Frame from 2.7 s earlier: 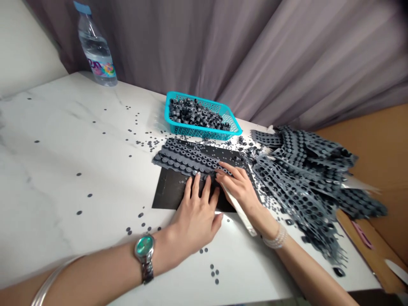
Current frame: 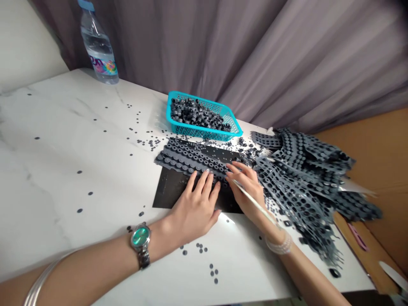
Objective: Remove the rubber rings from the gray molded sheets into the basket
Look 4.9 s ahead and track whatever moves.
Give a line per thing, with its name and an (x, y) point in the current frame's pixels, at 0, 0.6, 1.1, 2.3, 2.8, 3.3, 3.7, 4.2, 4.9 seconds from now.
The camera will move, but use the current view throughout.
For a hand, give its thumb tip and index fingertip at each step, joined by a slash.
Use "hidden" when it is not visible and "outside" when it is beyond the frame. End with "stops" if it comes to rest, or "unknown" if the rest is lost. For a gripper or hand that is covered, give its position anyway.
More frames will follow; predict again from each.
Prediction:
slim white hand tool: (254, 201) (250, 222) (251, 220) (238, 216) (259, 205) (250, 225) (248, 223) (254, 207) (251, 220)
right hand: (230, 178)/(225, 176) (222, 193)/(216, 192) (222, 193)/(215, 189) (222, 189)/(212, 182) (230, 186)/(226, 184) (223, 195)/(217, 191) (224, 193)/(216, 190) (225, 176)/(217, 174) (223, 191)/(215, 188)

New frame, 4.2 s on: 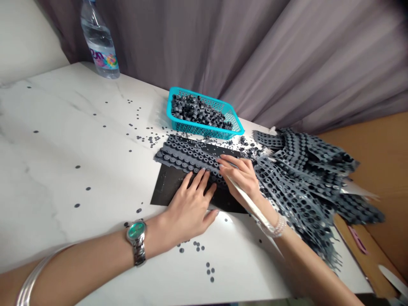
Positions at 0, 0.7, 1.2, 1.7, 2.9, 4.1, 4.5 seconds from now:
gray molded rubber sheet: (199, 159) (199, 160) (199, 159) (200, 161) (203, 159) (193, 165) (193, 165)
slim white hand tool: (253, 207) (249, 220) (249, 203) (251, 224) (271, 172) (237, 209) (237, 208)
left hand: (219, 209)/(215, 183) (219, 210)/(214, 185) (220, 210)/(215, 185) (200, 175)/(199, 156) (202, 175)/(203, 170) (213, 184)/(216, 172) (214, 186)/(215, 173)
right hand: (224, 175)/(216, 173) (221, 190)/(214, 187) (225, 178)/(219, 178) (235, 195)/(226, 192) (247, 162)/(244, 160) (223, 182)/(216, 178) (223, 182)/(216, 178)

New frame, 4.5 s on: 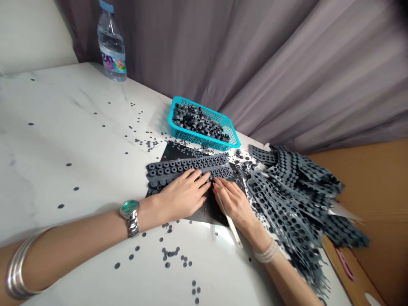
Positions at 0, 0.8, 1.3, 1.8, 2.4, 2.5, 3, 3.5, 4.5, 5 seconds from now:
slim white hand tool: (229, 221) (234, 210) (230, 222) (225, 215) (234, 224) (233, 223) (223, 225) (230, 211) (228, 215) (223, 216)
left hand: (207, 196)/(210, 183) (207, 196)/(210, 183) (207, 195)/(209, 183) (206, 195)/(210, 182) (202, 198)/(205, 183) (203, 199)/(204, 182) (204, 197)/(204, 183) (204, 200)/(203, 183) (200, 200)/(200, 185) (200, 203)/(198, 186)
right hand: (217, 193)/(210, 188) (224, 185)/(218, 180) (216, 194)/(209, 190) (221, 188)/(213, 182) (215, 194)/(209, 190) (213, 193)/(208, 189) (213, 191)/(207, 188) (211, 185)/(206, 182) (207, 188)/(202, 185) (205, 188)/(200, 186)

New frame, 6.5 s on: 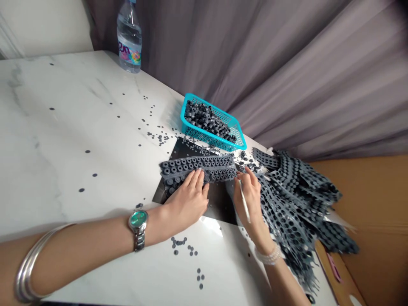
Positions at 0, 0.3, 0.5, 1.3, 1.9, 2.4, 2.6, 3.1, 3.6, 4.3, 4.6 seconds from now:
slim white hand tool: (244, 201) (244, 211) (232, 230) (229, 211) (223, 216) (235, 201) (229, 218) (214, 219) (228, 234) (231, 209) (224, 222)
left hand: (207, 198)/(208, 180) (200, 203)/(203, 186) (198, 203)/(201, 184) (200, 203)/(202, 183) (200, 204)/(199, 186) (201, 205)/(202, 184) (200, 207)/(199, 184) (200, 206)/(198, 184) (200, 206)/(199, 184) (197, 205)/(198, 184) (192, 211)/(192, 186)
right hand: (237, 180)/(233, 176) (231, 184)/(228, 179) (214, 192)/(209, 189) (220, 188)/(213, 185) (206, 187)/(201, 183) (225, 176)/(222, 171) (210, 186)/(205, 182) (204, 186)/(197, 186) (207, 197)/(202, 196) (222, 184)/(217, 179) (205, 188)/(199, 185)

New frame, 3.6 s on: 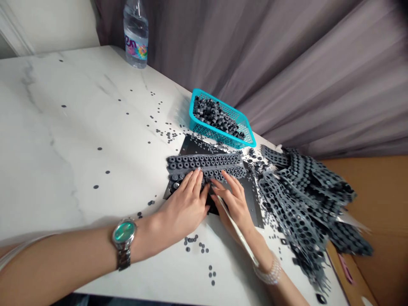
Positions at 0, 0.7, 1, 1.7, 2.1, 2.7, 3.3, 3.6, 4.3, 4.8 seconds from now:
slim white hand tool: (239, 233) (242, 208) (235, 222) (221, 212) (238, 218) (222, 218) (234, 233) (231, 231) (230, 221) (225, 220)
left hand: (209, 204)/(207, 182) (206, 203)/(207, 182) (201, 209)/(201, 184) stops
right hand: (216, 195)/(212, 194) (232, 182)/(226, 177) (215, 186)/(209, 183) (215, 179)/(206, 177) (218, 184)/(214, 181) (212, 185)/(204, 183) (211, 195)/(207, 194) (210, 194)/(206, 193) (210, 188)/(204, 185) (209, 186)/(203, 186)

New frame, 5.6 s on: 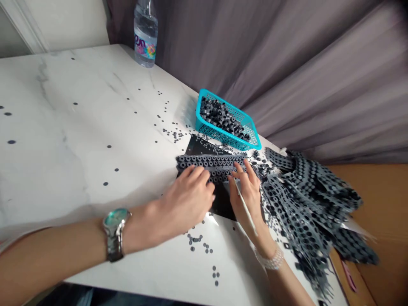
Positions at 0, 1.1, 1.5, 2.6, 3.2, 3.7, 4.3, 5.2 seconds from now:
slim white hand tool: (246, 207) (241, 205) (232, 238) (225, 225) (211, 220) (226, 243) (232, 215) (220, 231)
left hand: (212, 193)/(206, 191) (193, 179)/(202, 170) (199, 184)/(201, 170) (198, 188)/(201, 170) (192, 186)/(198, 170) (193, 187)/(201, 170) (192, 188)/(201, 171) (186, 180)/(199, 168)
right hand: (232, 177)/(230, 167) (231, 177)/(226, 174) (210, 196)/(207, 196) (202, 188)/(199, 187) (212, 180)/(203, 180) (205, 200)/(200, 199) (228, 184)/(223, 175) (197, 191)/(193, 192)

